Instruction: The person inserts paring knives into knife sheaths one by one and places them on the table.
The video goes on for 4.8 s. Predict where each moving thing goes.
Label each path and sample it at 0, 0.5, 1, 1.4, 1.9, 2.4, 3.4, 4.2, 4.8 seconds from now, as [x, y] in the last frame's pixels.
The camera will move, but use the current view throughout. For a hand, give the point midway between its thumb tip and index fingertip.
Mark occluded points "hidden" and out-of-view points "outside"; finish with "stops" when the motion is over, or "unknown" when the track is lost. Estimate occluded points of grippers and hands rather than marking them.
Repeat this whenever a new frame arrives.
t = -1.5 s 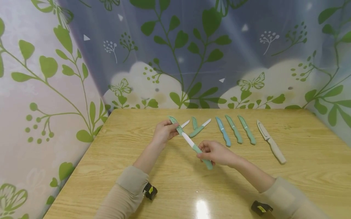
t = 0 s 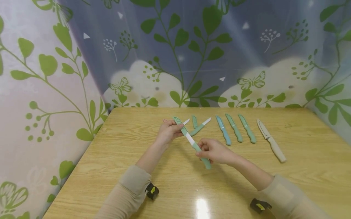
green-handled paring knife: [195, 147] [194, 146] [195, 145] [195, 145] [195, 144] [196, 144] [197, 143] [205, 140] [213, 143]
green knife sheath: [180, 125] [180, 126] [181, 126] [182, 126] [183, 127] [185, 128] [187, 129] [195, 131] [203, 135]
left hand: [183, 125] [182, 126] [183, 126] [184, 126] [184, 127] [187, 128] [188, 129] [193, 129] [181, 123]
right hand: [196, 151] [195, 150] [195, 149] [195, 149] [194, 149] [194, 148] [195, 145] [204, 141] [212, 146]

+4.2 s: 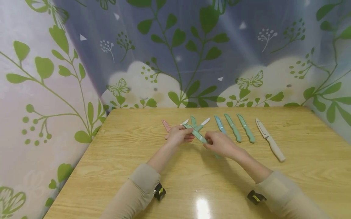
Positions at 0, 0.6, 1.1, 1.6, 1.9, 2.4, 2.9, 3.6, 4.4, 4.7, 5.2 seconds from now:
green-handled paring knife: [203, 141] [211, 144] [216, 151] [219, 152] [219, 152] [220, 153] [216, 152] [216, 152] [216, 152] hidden hidden
green knife sheath: [194, 131] [201, 135] [206, 143] [208, 145] [208, 145] [208, 145] [207, 145] [207, 145] [207, 145] hidden hidden
pink-handled paring knife: [182, 125] [182, 125] [182, 125] [182, 125] [182, 125] [182, 125] [182, 125] [182, 125] [182, 125] [182, 125] [174, 130]
pink knife sheath: [166, 125] [166, 125] [166, 125] hidden hidden hidden hidden [170, 126] [161, 119] [157, 120] [156, 120]
left hand: [191, 129] [180, 124] [168, 121] [171, 128] [169, 129] [169, 126] [171, 125] [171, 127] [156, 126] [153, 128] [152, 127]
right hand: [203, 142] [211, 146] [217, 151] [218, 153] [218, 153] [217, 151] [216, 149] [203, 138] [182, 124] [174, 131] [170, 131]

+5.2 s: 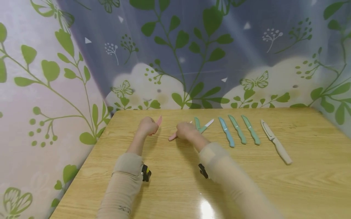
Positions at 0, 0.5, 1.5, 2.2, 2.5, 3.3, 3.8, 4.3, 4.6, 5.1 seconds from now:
pink-handled paring knife: [178, 133] [180, 131] [182, 132] [188, 137] [187, 140] [186, 140] [186, 139] [187, 138] stops
pink knife sheath: [159, 122] [162, 123] [159, 116] [162, 114] [167, 115] [172, 117] [175, 117] [178, 119] stops
left hand: [155, 129] [158, 130] [161, 118] [166, 117] [171, 117] [176, 119] [178, 121] [182, 124] stops
right hand: [174, 133] [180, 135] [183, 133] [187, 138] [186, 141] [185, 139] [185, 139] [186, 137] [186, 136] [185, 134]

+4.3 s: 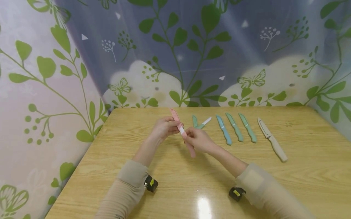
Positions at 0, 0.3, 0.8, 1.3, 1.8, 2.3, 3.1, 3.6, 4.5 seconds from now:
pink-handled paring knife: [185, 136] [185, 135] [185, 134] [185, 136] [184, 142] [187, 151] [187, 152] stops
pink knife sheath: [175, 117] [178, 118] [178, 119] [176, 125] [176, 133] [178, 142] [178, 145] stops
left hand: [179, 122] [181, 122] [181, 123] [177, 125] [172, 127] [172, 137] [171, 141] [174, 134] [192, 122]
right hand: [183, 135] [183, 134] [183, 132] [183, 137] [184, 143] [188, 149] [188, 151] [195, 133] [201, 124]

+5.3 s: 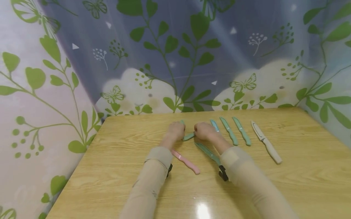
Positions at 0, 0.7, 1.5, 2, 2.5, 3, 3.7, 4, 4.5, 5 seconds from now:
small green knife sheath: [183, 124] [180, 126] [178, 127] [174, 118] [167, 114] [169, 116] [171, 116] [170, 117] [171, 117] [173, 117]
left hand: [183, 131] [177, 129] [174, 131] [171, 124] [169, 115] [171, 117] [174, 117] [174, 117] [176, 119] [177, 119]
right hand: [194, 131] [192, 130] [192, 135] [194, 131] [193, 127] [192, 134] [190, 136] stops

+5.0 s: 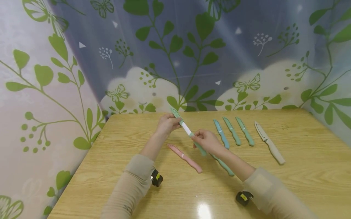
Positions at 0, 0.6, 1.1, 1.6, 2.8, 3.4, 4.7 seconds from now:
small green-handled paring knife: [193, 136] [193, 135] [193, 135] [193, 134] [191, 132] [187, 135] [183, 141]
small green knife sheath: [177, 116] [179, 117] [180, 118] [181, 118] [182, 121] [179, 124] [178, 133]
left hand: [181, 118] [182, 119] [183, 120] [185, 121] [184, 123] [181, 125] [176, 136]
right hand: [192, 136] [191, 135] [191, 135] [191, 134] [188, 132] [187, 138] [186, 144]

